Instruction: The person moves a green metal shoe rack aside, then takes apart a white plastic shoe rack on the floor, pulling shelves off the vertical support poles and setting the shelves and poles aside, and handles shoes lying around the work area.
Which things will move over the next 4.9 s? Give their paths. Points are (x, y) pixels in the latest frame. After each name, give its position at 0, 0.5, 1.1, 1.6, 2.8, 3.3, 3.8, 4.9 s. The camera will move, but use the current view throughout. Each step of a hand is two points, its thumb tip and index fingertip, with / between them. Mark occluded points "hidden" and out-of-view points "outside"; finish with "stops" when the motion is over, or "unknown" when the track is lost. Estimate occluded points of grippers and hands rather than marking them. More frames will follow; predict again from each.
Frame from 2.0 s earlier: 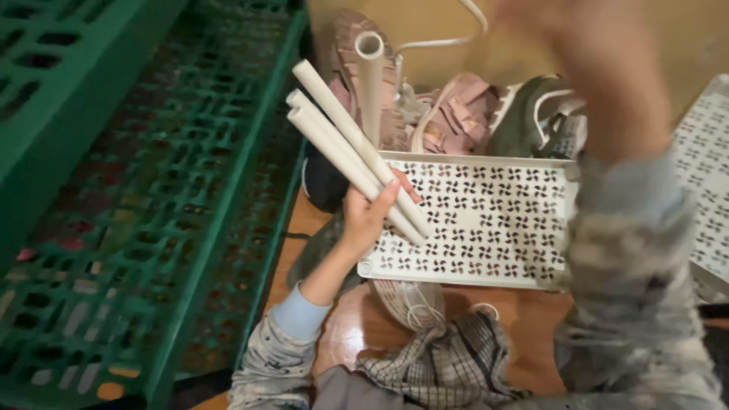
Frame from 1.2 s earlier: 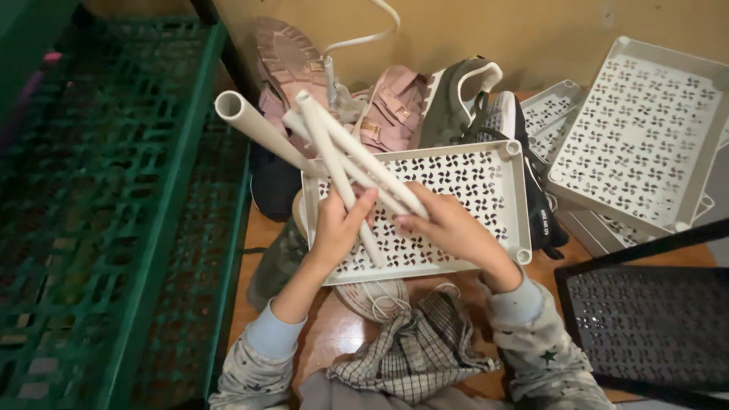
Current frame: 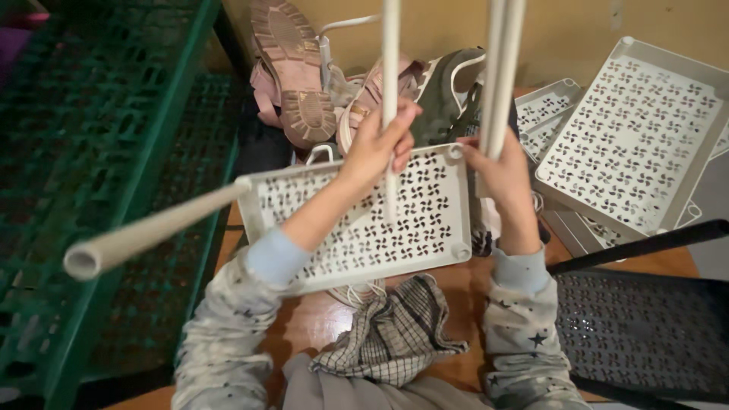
white perforated plastic shelf: (359, 219) (373, 234) (371, 234) (374, 233) (374, 236) (375, 233) (375, 237) (366, 242)
white plastic pole: (391, 102) (371, 85) (335, 109) (330, 118) (363, 128) (475, 132) (456, 68) (510, 129)
white plastic pole: (506, 74) (476, 80) (459, 79) (474, 77) (458, 77) (454, 66) (494, 78) (457, 98)
white plastic pole: (491, 74) (460, 80) (443, 79) (455, 77) (442, 77) (434, 71) (469, 108) (443, 109)
left hand: (410, 114)/(415, 117) (386, 98)/(382, 68) (385, 122)/(385, 112) (367, 129)/(337, 91) (423, 136)/(407, 108) (466, 148)/(464, 116) (455, 128)/(451, 121) (457, 161)/(447, 143)
right hand: (466, 150)/(474, 134) (445, 147)/(452, 136) (436, 161)/(440, 139) (440, 151)/(445, 141) (446, 149)/(445, 133) (451, 155)/(455, 127) (456, 151)/(457, 135) (468, 160)/(481, 136)

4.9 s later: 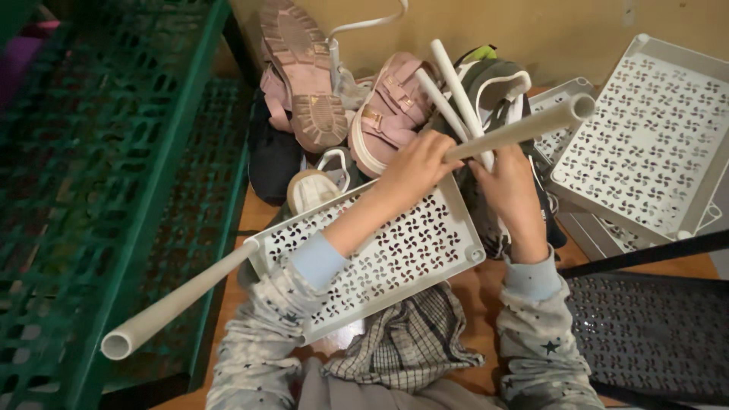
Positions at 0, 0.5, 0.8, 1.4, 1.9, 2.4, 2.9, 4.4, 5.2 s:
white perforated plastic shelf: (370, 245) (361, 247) (360, 245) (361, 252) (362, 249) (369, 215) (363, 209) (374, 194) (430, 161)
white plastic pole: (515, 131) (428, 83) (426, 85) (439, 93) (459, 125) (526, 73) (543, 118) (543, 59) (660, 8)
white plastic pole: (461, 100) (461, 97) (586, 98) (413, 153) (403, 175) (408, 137) (367, 153) (380, 120) (363, 159)
white plastic pole: (447, 112) (440, 103) (564, 96) (451, 128) (455, 169) (419, 178) (364, 164) (367, 130) (367, 167)
left hand: (461, 164)/(451, 145) (401, 142)/(403, 127) (415, 156)/(409, 134) (409, 188)/(413, 161) (400, 210)/(419, 190) (369, 192)/(374, 159) (353, 161)/(370, 142) (374, 133)/(374, 120) (366, 160)/(371, 151)
right hand: (473, 162)/(485, 138) (441, 157)/(445, 148) (490, 151)/(525, 135) (360, 243)/(396, 169) (426, 187)/(418, 155) (449, 165)/(459, 129) (485, 138)/(483, 139) (482, 156)/(488, 135) (521, 141)/(549, 113)

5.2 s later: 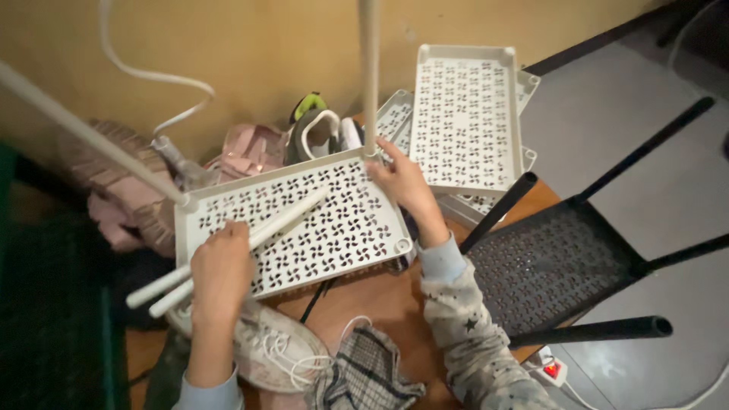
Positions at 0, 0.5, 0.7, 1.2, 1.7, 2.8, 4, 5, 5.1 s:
white perforated plastic shelf: (294, 222) (295, 224) (288, 221) (278, 224) stops
white plastic pole: (370, 71) (354, 85) (333, 96) (307, 130) stops
white plastic pole: (233, 245) (234, 240) (229, 249) (244, 251) (243, 258) (149, 277) (201, 324) (116, 312) (115, 311)
white plastic pole: (241, 251) (241, 246) (226, 265) (232, 279) (278, 272) (299, 242) (315, 270) (308, 266) (313, 260)
left hand: (237, 245)/(238, 234) (232, 240)/(229, 230) (230, 248)/(227, 235) (253, 265)/(242, 245) (258, 261)/(235, 250) (161, 275)/(160, 290) (196, 282)/(198, 312) (180, 283)/(179, 312) (184, 288)/(184, 310)
right hand: (367, 170)/(378, 138) (334, 312)/(289, 251) (316, 283)/(269, 272) (298, 277)/(270, 240) (306, 279)/(298, 255) (284, 284)/(249, 252) (280, 269)/(236, 274) stops

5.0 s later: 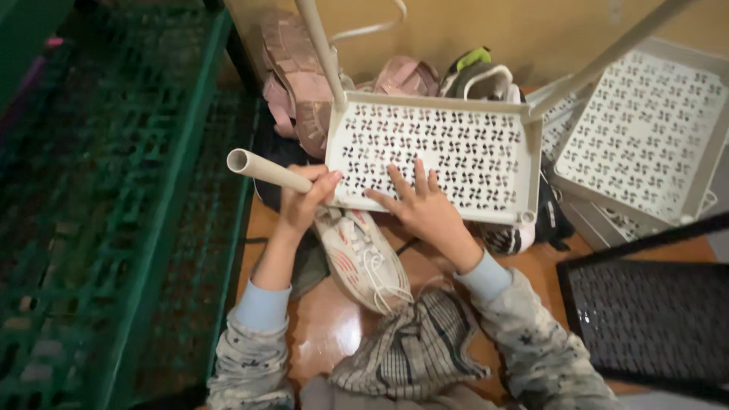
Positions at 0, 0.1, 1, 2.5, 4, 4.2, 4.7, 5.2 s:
white plastic pole: (279, 175) (277, 177) (292, 191) (302, 166) stops
white plastic pole: (427, 211) (435, 208) (445, 216) (474, 202) (645, 156) (643, 151) (649, 171) (642, 126)
left hand: (333, 174)/(320, 198) (334, 179)/(324, 198) (337, 191)/(335, 211) (415, 234)/(397, 232) (419, 206)/(417, 200) (418, 205)/(415, 200) (421, 214)/(419, 207) (424, 204)/(416, 198)
right hand: (405, 199)/(368, 186) (403, 202)/(371, 185) (364, 216)/(350, 197) (453, 196)/(468, 192) (612, 141)/(607, 165) (602, 140)/(597, 158) (556, 174)/(556, 196) (556, 161)/(559, 150)

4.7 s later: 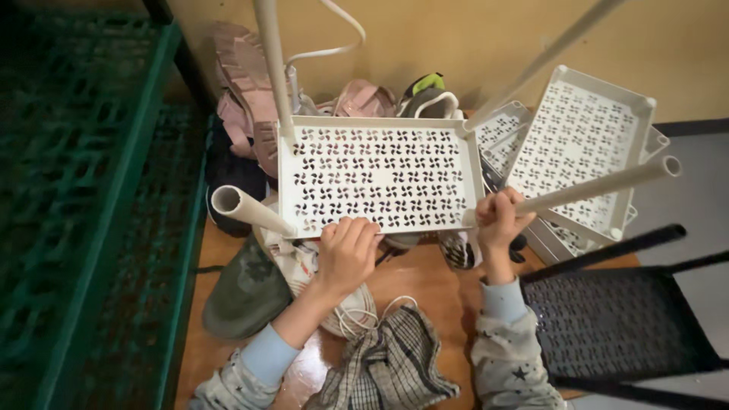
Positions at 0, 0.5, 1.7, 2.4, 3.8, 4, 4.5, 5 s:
white plastic pole: (575, 192) (563, 158) (541, 251) stops
white perforated plastic shelf: (579, 150) (579, 150) (504, 89) (655, 154) (360, 117) (308, 95) (399, 101) (376, 38)
left hand: (380, 237)/(377, 231) (382, 227)/(374, 222) (348, 247)/(335, 240) (337, 242)/(332, 237) (253, 169)/(221, 157) (232, 178)/(211, 166) (227, 211)/(179, 161) (214, 193)/(170, 128)
right hand: (502, 193)/(504, 213) (500, 182)/(502, 171) (486, 148)/(514, 139) (653, 241)/(692, 218) (556, 195)/(632, 167) (532, 170)/(590, 112) (590, 109)/(564, 75) (506, 36)/(509, 20)

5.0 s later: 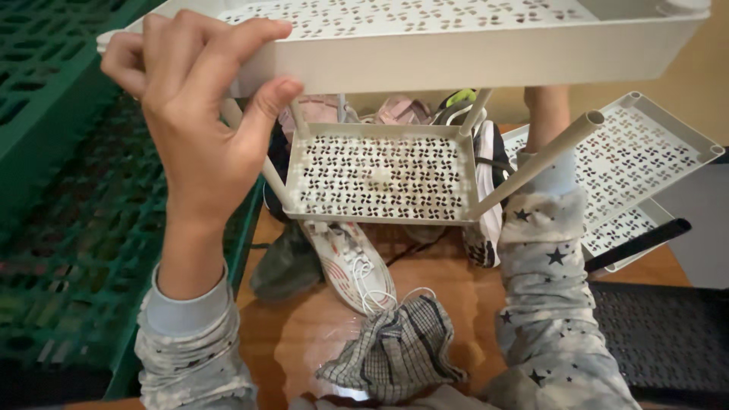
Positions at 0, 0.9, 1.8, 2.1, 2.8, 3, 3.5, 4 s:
white perforated plastic shelf: (380, 175) (380, 175) (380, 175) (380, 175) (380, 175) (380, 175) (380, 175) (375, 218)
white plastic pole: (264, 165) hidden (273, 198) (275, 190) (295, 214) (290, 212) (295, 224) hidden
white plastic pole: (535, 166) (535, 166) (520, 174) (533, 151) (534, 168) (525, 168) (505, 183) hidden
white perforated plastic shelf: (410, 23) (392, 75) (411, 52) (420, 41) (419, 78) (410, 72) (408, 84) (484, 102)
left hand: (296, 93)/(280, 41) (334, 177)/(316, 143) (249, 155)/(190, 101) (264, 147)/(200, 92) (274, 193)/(223, 155) (264, 186)/(208, 146) (270, 203)/(205, 166) (459, 261)/(420, 219)
right hand: (533, 34)/(537, 20) (684, 162)/(619, 128) (662, 94)/(629, 45) (670, 56)/(655, 12) (661, 131)/(666, 76) (650, 120)/(655, 75) (607, 142)/(617, 103) (633, 132)/(607, 120)

